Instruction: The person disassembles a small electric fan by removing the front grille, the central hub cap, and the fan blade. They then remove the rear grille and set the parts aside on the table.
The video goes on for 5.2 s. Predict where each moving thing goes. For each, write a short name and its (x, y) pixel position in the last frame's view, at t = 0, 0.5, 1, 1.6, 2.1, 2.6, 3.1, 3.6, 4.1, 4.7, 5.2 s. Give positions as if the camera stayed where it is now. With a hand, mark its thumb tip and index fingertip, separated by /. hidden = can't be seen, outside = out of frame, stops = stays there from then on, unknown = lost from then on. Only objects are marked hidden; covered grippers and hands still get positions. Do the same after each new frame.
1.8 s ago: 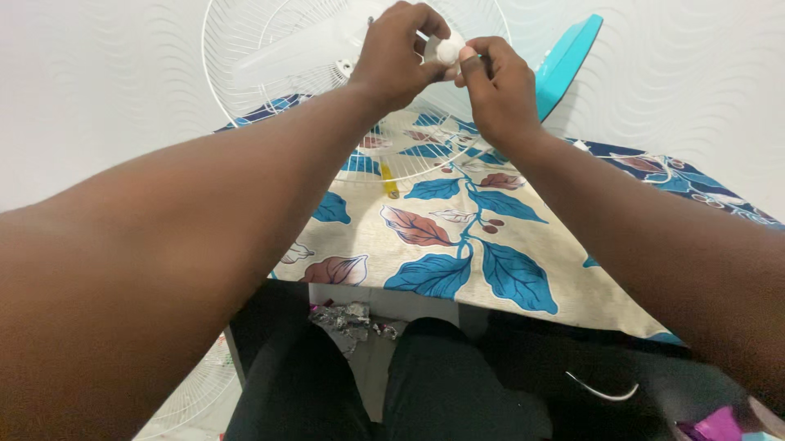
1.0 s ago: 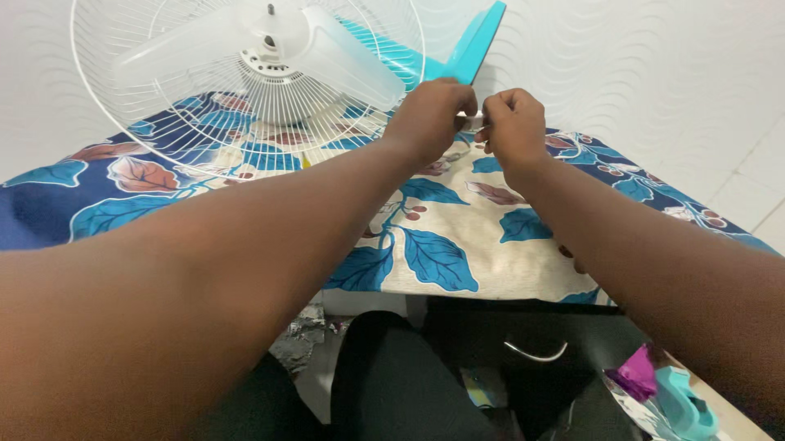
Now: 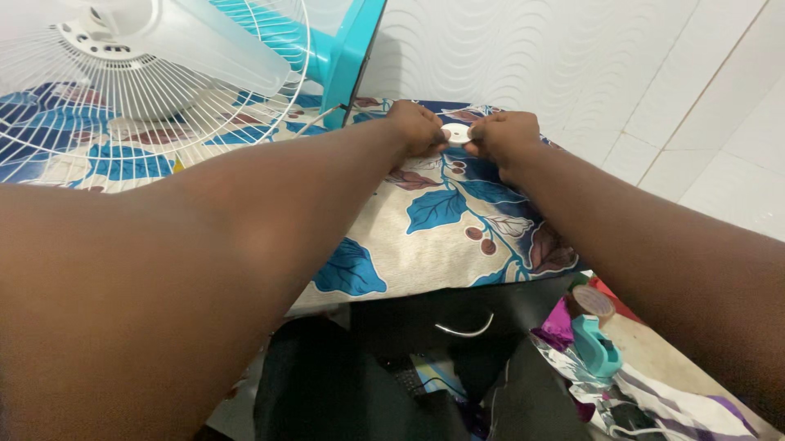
small white hub cap: (456, 132) (500, 139) (530, 141) (525, 144) (521, 148) (514, 154) (514, 154) (514, 154) (514, 154) hidden hidden
translucent plastic fan blade: (116, 10) (116, 10) (116, 10) (116, 10) (116, 10) (116, 10) (116, 10) (116, 10) (116, 10) outside (140, 3)
left hand: (448, 134)/(443, 131) (486, 143)/(484, 143) (515, 148)/(511, 147) (512, 151)/(507, 156) (483, 141)/(480, 137) (446, 138)/(438, 140) (404, 118)/(401, 123) (340, 45)/(344, 51) outside (49, 2)/(65, 36) outside/(97, 7)
right hand: (470, 134)/(473, 130) (506, 146)/(509, 143) (532, 145)/(532, 142) (532, 149)/(531, 146) (541, 142)/(538, 141) (524, 130)/(530, 131) (421, 100)/(423, 105) (364, 66)/(367, 78) (273, 30)/(278, 12) (187, 23)/(206, 10) outside/(130, 16)

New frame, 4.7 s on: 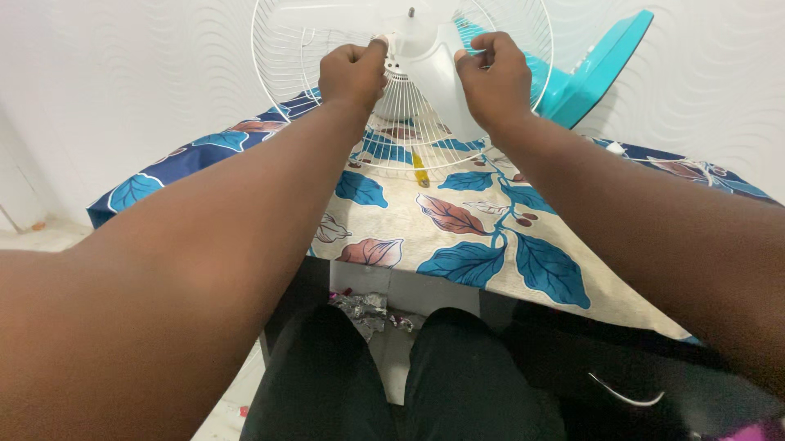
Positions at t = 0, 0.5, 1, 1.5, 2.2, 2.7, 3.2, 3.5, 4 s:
translucent plastic fan blade: (413, 32) (415, 42) (423, 46) (422, 46) (424, 46) (420, 46) stops
left hand: (384, 41)/(381, 62) (392, 26)/(396, 44) (404, 24)/(414, 31) (401, 27)/(412, 35) (401, 20)/(410, 37) (400, 15)/(409, 34) (397, 14)/(412, 32) (400, 9)/(408, 29) (395, 16)/(401, 33)
right hand: (458, 57)/(472, 48) (449, 38)/(419, 51) (449, 46)/(421, 38) (444, 57)/(423, 31) (443, 51)/(420, 31) (436, 61)/(416, 52) (437, 62)/(419, 54) (437, 53)/(413, 54) (431, 62)/(414, 64)

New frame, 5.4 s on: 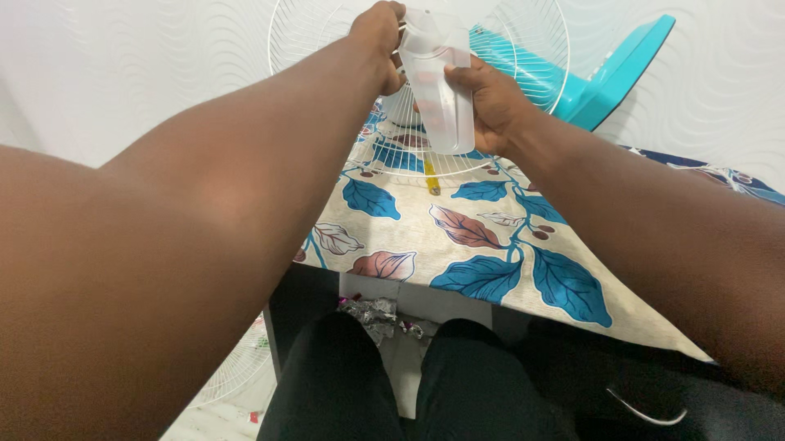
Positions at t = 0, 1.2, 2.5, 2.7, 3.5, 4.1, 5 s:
translucent plastic fan blade: (432, 39) (478, 39) (596, 82) (626, 102) (755, 152) outside (766, 201)
left hand: (399, 8)/(409, 22) (331, 9)/(318, 14) (597, 33)/(575, 64) (622, 57)/(603, 82) (755, 111)/(725, 137) (679, 156)/(661, 164) (664, 184)/(645, 195)
right hand: (449, 69)/(435, 53) (508, 68)/(496, 74) (667, 112)/(668, 150) (699, 127)/(704, 172) outside outside outside

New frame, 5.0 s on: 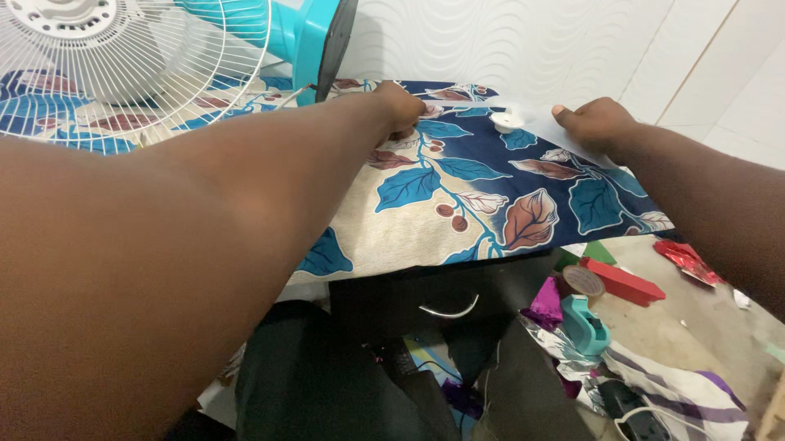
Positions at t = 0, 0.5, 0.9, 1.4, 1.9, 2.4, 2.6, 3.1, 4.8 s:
white grille retaining nut: (61, 6) (61, 6) (61, 6) (61, 6) (61, 6) (61, 6) (61, 6) (61, 6) outside
left hand: (426, 106)/(416, 120) (396, 96)/(387, 103) (396, 95)/(390, 107) (401, 98)/(393, 102) (413, 96)/(392, 94) (436, 99)/(415, 90) (439, 96)/(421, 84) (386, 40)/(384, 29) (77, 9)/outside
right hand: (556, 111)/(577, 135) (549, 116)/(564, 129) (547, 119)/(563, 126) (544, 123)/(555, 126) (545, 121)/(556, 124) (523, 108)/(536, 91) (499, 99)/(514, 76) (403, 56)/(413, 42) unknown

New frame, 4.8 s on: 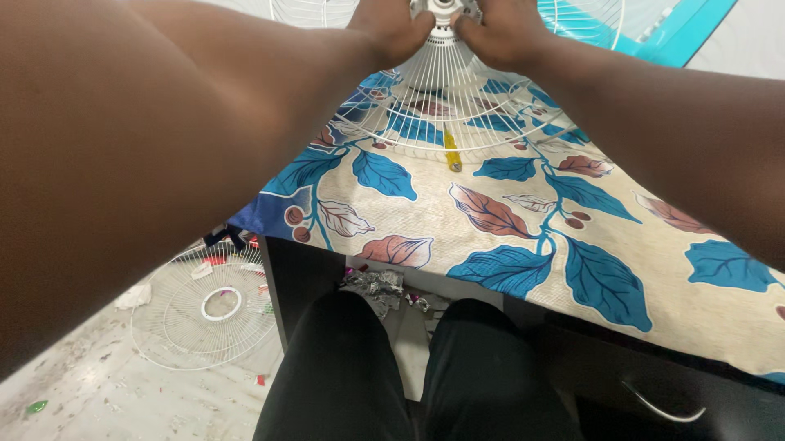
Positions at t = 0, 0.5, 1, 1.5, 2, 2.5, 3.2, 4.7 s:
left hand: (427, 16)/(416, 4) (420, 14)/(415, 0) (421, 23)/outside (423, 30)/outside (416, 38)/outside (421, 41)/outside (426, 42)/outside (411, 36)/outside

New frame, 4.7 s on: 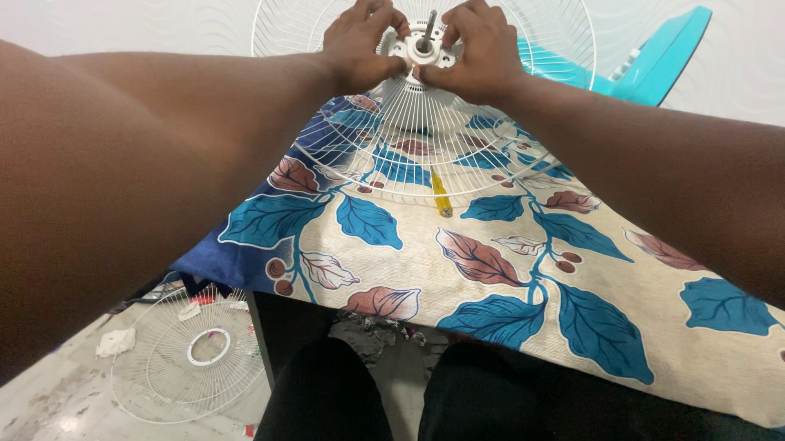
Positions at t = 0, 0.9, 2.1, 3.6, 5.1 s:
left hand: (400, 73)/(399, 34) (404, 77)/(397, 35) (406, 75)/(405, 34) (412, 70)/(393, 50) (415, 71)/(397, 34)
right hand: (427, 76)/(451, 45) (445, 64)/(437, 30) (450, 56)/(455, 40) (443, 58)/(432, 28) (437, 65)/(452, 41)

